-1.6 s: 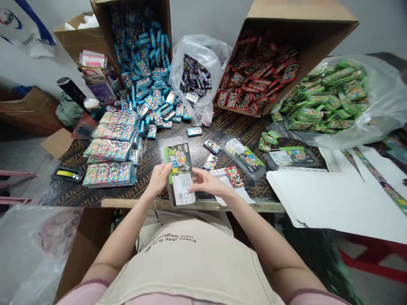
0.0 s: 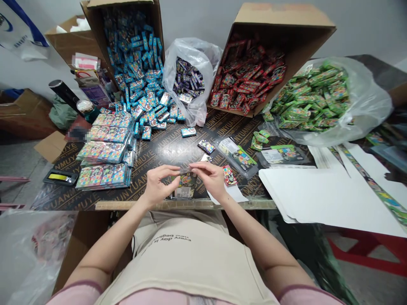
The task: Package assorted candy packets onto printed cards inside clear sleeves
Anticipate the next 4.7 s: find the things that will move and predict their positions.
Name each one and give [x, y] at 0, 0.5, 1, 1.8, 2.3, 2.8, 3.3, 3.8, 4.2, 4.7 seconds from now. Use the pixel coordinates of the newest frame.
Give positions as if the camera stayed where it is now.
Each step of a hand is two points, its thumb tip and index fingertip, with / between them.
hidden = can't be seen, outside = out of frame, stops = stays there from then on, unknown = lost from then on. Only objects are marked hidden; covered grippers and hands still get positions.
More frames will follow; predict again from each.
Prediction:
printed card in clear sleeve: [184, 183] [183, 183] [181, 181] [167, 174] [166, 175] [155, 180] [155, 180] [155, 180] [166, 176] [167, 177]
pair of blue candy packets: hidden hidden hidden [147, 134] [167, 146] [169, 169] [176, 171] [175, 173] [200, 159] [192, 172]
left hand: [179, 175]/[181, 175] [182, 170]/[181, 172] [172, 169]/[174, 169] [174, 179]/[167, 164] [171, 173]/[163, 160] [163, 162]/[166, 162] [177, 175]/[176, 171] [179, 171]/[174, 165] [183, 185]/[180, 161] [178, 185]/[179, 159]
right hand: [192, 170]/[190, 168] [190, 167]/[188, 170] [195, 178]/[194, 165] [144, 141]/[143, 129] [167, 144]/[167, 143] [170, 178]/[172, 153] [173, 183]/[170, 158] [176, 187]/[179, 155] [196, 167]/[200, 150] [193, 182]/[191, 163]

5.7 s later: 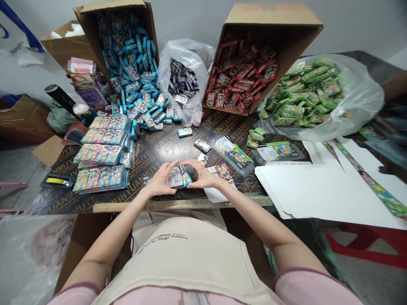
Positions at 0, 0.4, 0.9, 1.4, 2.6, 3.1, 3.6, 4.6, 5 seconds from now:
purple candy packets: [203, 146] [203, 146] [196, 160] [184, 174] hidden hidden hidden hidden hidden
red candy packets: hidden hidden hidden hidden hidden hidden hidden [187, 139] [174, 161]
single red candy packet: hidden hidden hidden hidden hidden hidden hidden [189, 141] [192, 154]
bunch of red candy packets: hidden hidden hidden hidden [251, 75] [236, 104] [233, 110] [224, 128] [224, 128]
left hand: [174, 188]/[177, 160] [173, 184]/[171, 157] [170, 182]/[170, 159] [169, 184]/[170, 157] [188, 91]/[190, 89] [194, 98]/[189, 93] [188, 103]/[186, 93] [177, 158]/[176, 152] [173, 158]/[176, 161]
right hand: [185, 187]/[180, 165] [188, 172]/[187, 155] [194, 168]/[193, 150] [186, 180]/[174, 165] [241, 66]/[253, 61] [229, 88]/[232, 86] unknown

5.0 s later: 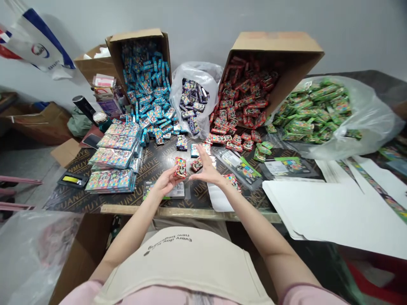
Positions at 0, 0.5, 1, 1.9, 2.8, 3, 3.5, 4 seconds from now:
printed card in clear sleeve: [165, 190] [165, 190] [165, 190] [165, 189] [172, 186] [171, 188] [176, 186] [167, 190]
red candy packets: [180, 168] [186, 180] [184, 194] [195, 183] hidden hidden hidden hidden
green candy packets: hidden hidden hidden [262, 154] [262, 154] [271, 143] [216, 163] [194, 173]
left hand: [180, 165]/[182, 168] [179, 175]/[179, 171] [183, 185]/[186, 171] [175, 201]/[178, 175] [182, 195]/[183, 171] [182, 196]/[192, 182] [197, 192]/[197, 176] [191, 178]/[188, 179]
right hand: [186, 178]/[194, 145] [188, 183]/[184, 177] [185, 205]/[184, 177] [197, 191]/[194, 174] unknown

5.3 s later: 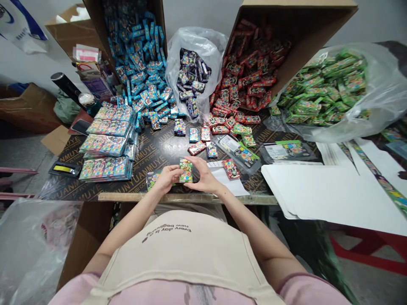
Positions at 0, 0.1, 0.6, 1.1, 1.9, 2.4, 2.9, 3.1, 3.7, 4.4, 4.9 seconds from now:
printed card in clear sleeve: [163, 180] [163, 180] [171, 176] [185, 173] [186, 176] [192, 176] [192, 176] [190, 175] [186, 177] [168, 168] [166, 164]
green candy packets: [186, 171] [188, 170] [194, 174] hidden hidden hidden hidden hidden hidden hidden hidden
white sticker sheet: [228, 179] [228, 179] [228, 179] [228, 179] [228, 179] [228, 179] [223, 181] [224, 182] [226, 185] stops
left hand: [186, 170]/[187, 170] [185, 168]/[185, 168] [176, 186]/[178, 157] [176, 156]/[177, 154] [184, 155]/[181, 153] [187, 161]/[187, 161] [187, 160]/[194, 160] [186, 159]/[189, 161] [183, 162]/[185, 162] [173, 176]/[182, 160] [181, 172]/[183, 165]
right hand: [186, 182]/[184, 159] [189, 179]/[190, 155] [192, 186]/[190, 161] [192, 146]/[197, 141] [193, 153]/[193, 153] [207, 154]/[199, 153] [217, 164]/[216, 167] [219, 163]/[219, 166] [184, 156]/[190, 157] [213, 172]/[211, 170] [212, 172]/[210, 175]

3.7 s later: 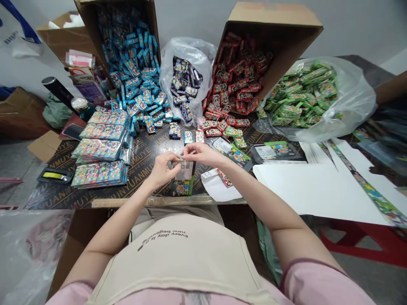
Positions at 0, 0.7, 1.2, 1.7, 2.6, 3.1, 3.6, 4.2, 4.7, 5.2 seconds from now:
printed card in clear sleeve: [183, 178] [164, 170] [162, 166] [175, 177] [168, 179] [165, 178] [88, 176] [94, 173] stops
printed card in clear sleeve: [231, 152] [231, 152] [231, 152] [231, 152] [231, 152] [231, 152] [231, 152] [229, 151] [186, 152] [178, 172]
left hand: [179, 164]/[181, 164] [169, 179]/[178, 162] [177, 174]/[179, 167] [175, 163]/[175, 162] [173, 165]/[168, 165] [169, 177]/[167, 171] [103, 184]/[106, 175] [137, 171]/[140, 163] [164, 156]/[181, 164] [171, 166]/[187, 164]
right hand: [180, 158]/[186, 159] [209, 173]/[207, 172] [207, 174]/[206, 176] [207, 173]/[206, 174] [167, 161]/[173, 160] [171, 173]/[173, 170] [178, 170]/[176, 160] [225, 159]/[229, 155] [213, 163]/[204, 157] [179, 170]/[178, 154]

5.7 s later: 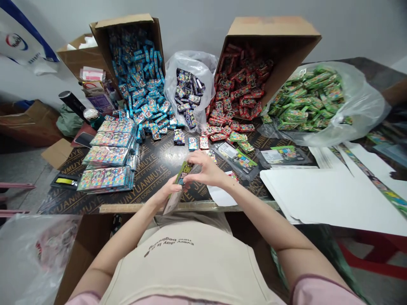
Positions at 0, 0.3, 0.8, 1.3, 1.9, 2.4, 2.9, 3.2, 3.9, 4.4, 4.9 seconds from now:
printed card in clear sleeve: [178, 185] [180, 185] [181, 182] [184, 171] [189, 182] [191, 185] [191, 187] [193, 186] [169, 173] [168, 183] [165, 185]
blue candy packets: [193, 143] [193, 143] [193, 143] [193, 143] [193, 143] [193, 143] [193, 143] [193, 143] [192, 142] [178, 165] [194, 176]
left hand: [181, 186]/[190, 177] [184, 183]/[188, 176] [180, 178]/[178, 185] [182, 182]/[180, 181] [179, 167]/[184, 171] [188, 175]/[188, 173] [188, 177]/[188, 177] [189, 176]/[190, 178] [152, 166]/[150, 161] [172, 164]/[175, 167] [184, 185]/[183, 171]
right hand: [181, 180]/[189, 170] [187, 186]/[178, 162] [185, 167]/[186, 167] [186, 178]/[184, 169] [196, 165]/[193, 163] [197, 171]/[194, 168] [197, 173]/[194, 172] [196, 172]/[194, 173] [189, 148]/[194, 136] [182, 161]/[179, 159] [193, 184]/[190, 165]

